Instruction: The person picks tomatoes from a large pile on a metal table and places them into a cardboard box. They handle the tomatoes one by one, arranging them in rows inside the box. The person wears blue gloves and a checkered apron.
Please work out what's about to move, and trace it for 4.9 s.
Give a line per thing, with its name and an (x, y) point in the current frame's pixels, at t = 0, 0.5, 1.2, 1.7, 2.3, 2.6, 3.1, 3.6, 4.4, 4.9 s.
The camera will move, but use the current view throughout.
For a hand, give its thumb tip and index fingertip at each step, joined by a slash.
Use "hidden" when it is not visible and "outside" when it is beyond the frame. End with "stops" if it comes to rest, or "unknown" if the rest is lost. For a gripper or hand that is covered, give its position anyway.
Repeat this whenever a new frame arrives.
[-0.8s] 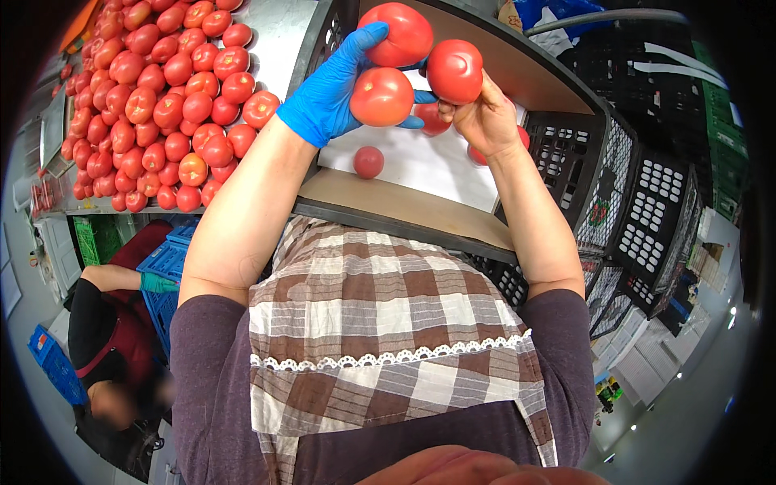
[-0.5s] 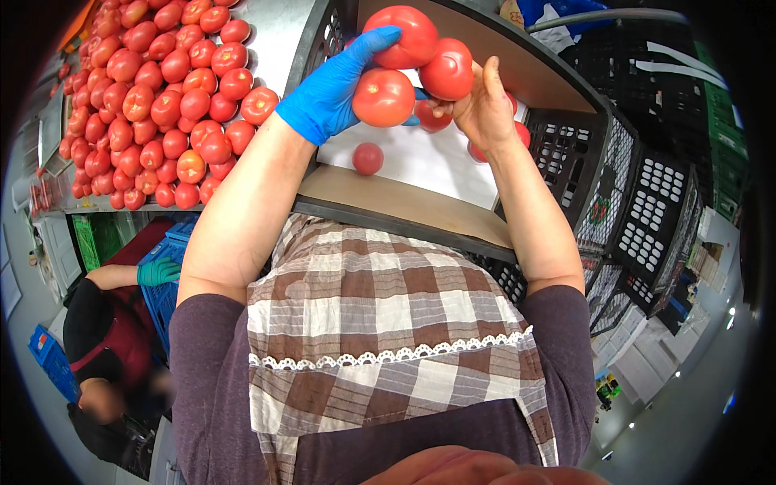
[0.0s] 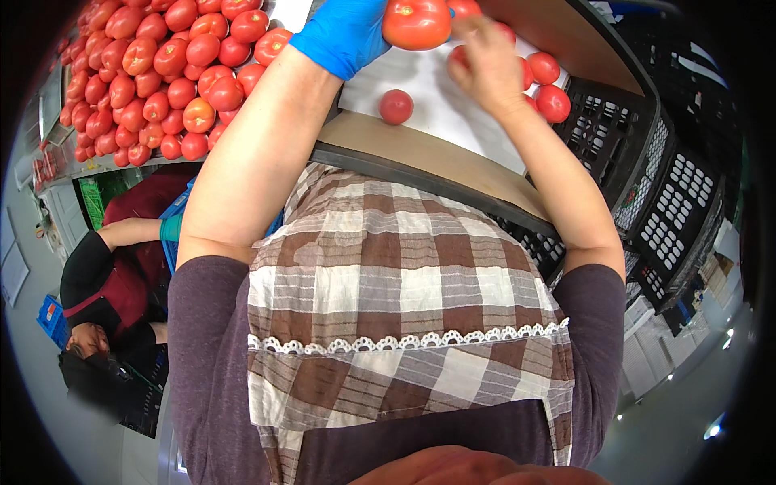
pair of large red tomatoes: (416, 17) outside (447, 11) (444, 4) outside outside outside hidden hidden hidden
red tomato: (462, 13) hidden hidden hidden hidden hidden (426, 25) stops
pinkish-red tomato: (395, 107) (417, 73) (536, 63) (517, 50) (514, 26) outside outside hidden hidden hidden
black crate lined with cardboard and paper: (479, 91) (479, 91) (479, 91) (479, 91) (479, 91) (479, 91) (479, 91) (479, 91) (509, 62) outside
right hand: (458, 59)/(451, 26) (423, 99)/(412, 48) (572, 62)/(492, 28) (565, 76)/(502, 12) (558, 32)/(485, 24) (490, 21)/(468, 15) (500, 21)/(481, 16) (521, 43)/(514, 41) (520, 142)/(541, 142) (483, 221)/(511, 227)

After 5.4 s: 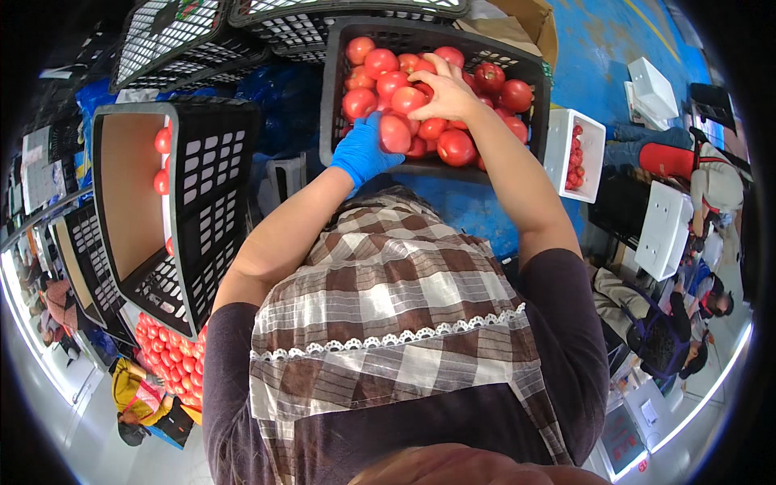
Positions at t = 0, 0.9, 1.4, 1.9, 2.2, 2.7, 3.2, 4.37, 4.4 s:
large pale red tomato: (393, 133) (136, 265) (177, 247) (177, 247) (177, 247) hidden hidden hidden hidden
pair of red tomatoes: (413, 98) (450, 72) (459, 75) (130, 176) (403, 115) (386, 122) hidden hidden hidden
black crate full of tomatoes: (434, 102) (434, 102) (434, 102) (434, 102) (434, 102) (434, 102) (351, 132) (353, 125) (352, 123)
left hand: (400, 157)/(379, 112) (177, 234)/(139, 240) (199, 231)/(179, 215) (207, 233)/(192, 214) (190, 240)/(172, 228) (316, 110)/(301, 79) (289, 175)/(281, 159) (245, 160)/(241, 152) (244, 163)/(241, 154)
right hand: (417, 112)/(412, 76) (448, 83)/(456, 63) (443, 82)/(463, 69) (163, 210)/(130, 169) (338, 128)/(338, 104) (391, 143)/(408, 105) (461, 116)/(476, 115) (463, 126)/(473, 121) (462, 124)/(473, 119)

